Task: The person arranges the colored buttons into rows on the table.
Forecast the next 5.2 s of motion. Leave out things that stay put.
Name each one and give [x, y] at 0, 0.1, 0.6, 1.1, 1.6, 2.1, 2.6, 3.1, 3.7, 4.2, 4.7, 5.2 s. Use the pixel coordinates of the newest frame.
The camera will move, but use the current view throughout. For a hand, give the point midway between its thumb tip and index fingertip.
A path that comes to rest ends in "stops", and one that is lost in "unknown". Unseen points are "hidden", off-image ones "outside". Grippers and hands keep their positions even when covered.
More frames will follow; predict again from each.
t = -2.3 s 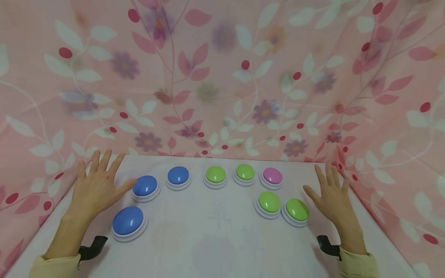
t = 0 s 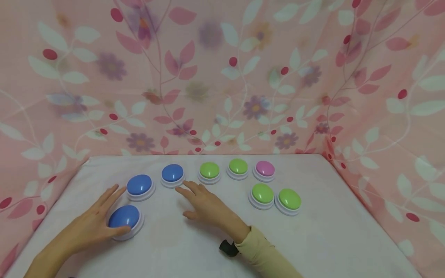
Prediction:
blue push button: [126, 220] [126, 220] [126, 220] [126, 220] [125, 222] [125, 222] [126, 221] [131, 212] [161, 201] [171, 201] stops
left hand: [126, 208] [126, 210] [124, 215] [125, 219] [125, 223] [125, 225] [126, 222] [131, 214] [160, 203] [169, 201] stops
right hand: [177, 203] [173, 204] [152, 212] [133, 220] [133, 226] [133, 226] [134, 224] [137, 215] [165, 204] [174, 203] stops

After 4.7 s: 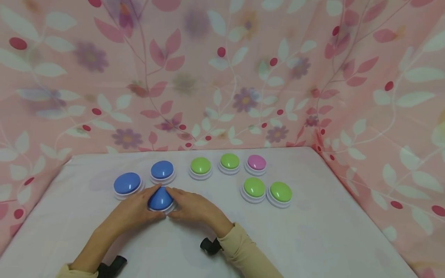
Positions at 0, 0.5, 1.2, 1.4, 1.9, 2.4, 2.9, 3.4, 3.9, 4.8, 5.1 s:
blue push button: [128, 185] [128, 185] [128, 185] [128, 185] [128, 185] [128, 185] [128, 184] [128, 184] [127, 182] [149, 177] [163, 181]
left hand: [160, 201] [160, 201] [155, 194] [149, 190] [134, 186] [132, 188] [130, 186] [130, 185] [129, 184] [149, 179] [162, 183]
right hand: [165, 203] [165, 202] [159, 198] [153, 197] [136, 194] [133, 194] [132, 197] [132, 197] [131, 193] [153, 181] [169, 185]

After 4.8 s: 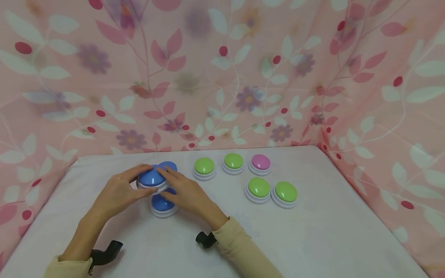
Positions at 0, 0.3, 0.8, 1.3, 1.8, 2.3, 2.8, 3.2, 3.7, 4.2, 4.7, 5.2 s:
blue push button: [152, 178] [166, 182] [189, 188] [196, 191] [197, 193] [198, 196] stops
left hand: [152, 180] [165, 184] [189, 190] [196, 194] [196, 196] [198, 199] [197, 200] [196, 199] [192, 193] [180, 179] [168, 163] [169, 169]
right hand: [157, 182] [172, 186] [195, 192] [202, 195] [202, 195] [203, 197] [201, 197] [200, 197] [203, 191] [201, 179] [177, 173] [172, 179]

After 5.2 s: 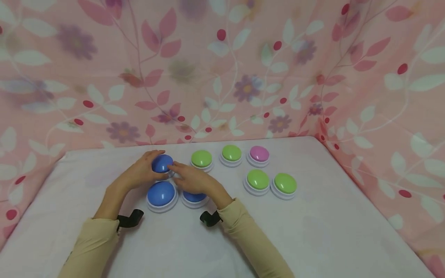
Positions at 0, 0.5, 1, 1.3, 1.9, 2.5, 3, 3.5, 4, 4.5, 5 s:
blue push button: [163, 164] [162, 165] [162, 165] [162, 165] [160, 164] [161, 160] [166, 158] [169, 156] [179, 158] [197, 164] [210, 170]
left hand: [164, 164] [163, 166] [163, 167] [163, 166] [162, 164] [162, 161] [165, 159] [170, 156] [179, 157] [195, 165] [209, 173]
right hand: [168, 174] [168, 176] [168, 176] [167, 176] [167, 173] [168, 168] [171, 165] [174, 161] [182, 160] [199, 165] [214, 169]

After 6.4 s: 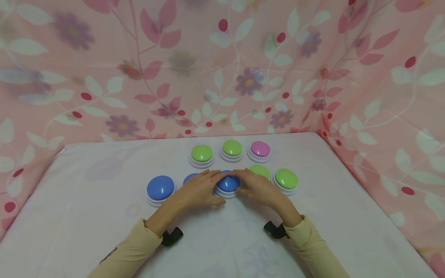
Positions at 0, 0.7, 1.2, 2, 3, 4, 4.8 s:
left hand: [225, 188] [225, 188] [224, 187] [233, 180] [254, 182] [254, 184] [260, 179]
right hand: [231, 184] [231, 185] [231, 185] [240, 176] [257, 176] [257, 178] [264, 172]

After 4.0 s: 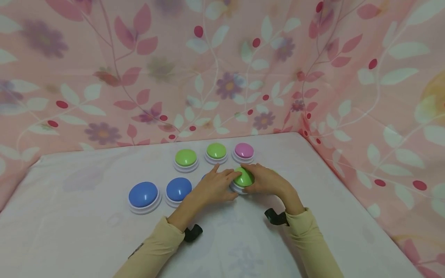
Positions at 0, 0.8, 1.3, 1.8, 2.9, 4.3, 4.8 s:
left hand: [238, 185] [242, 180] [238, 183] [236, 187] [236, 185] [193, 154] [187, 154]
right hand: [240, 179] [246, 173] [241, 178] [238, 181] [238, 180] [213, 165] [202, 162]

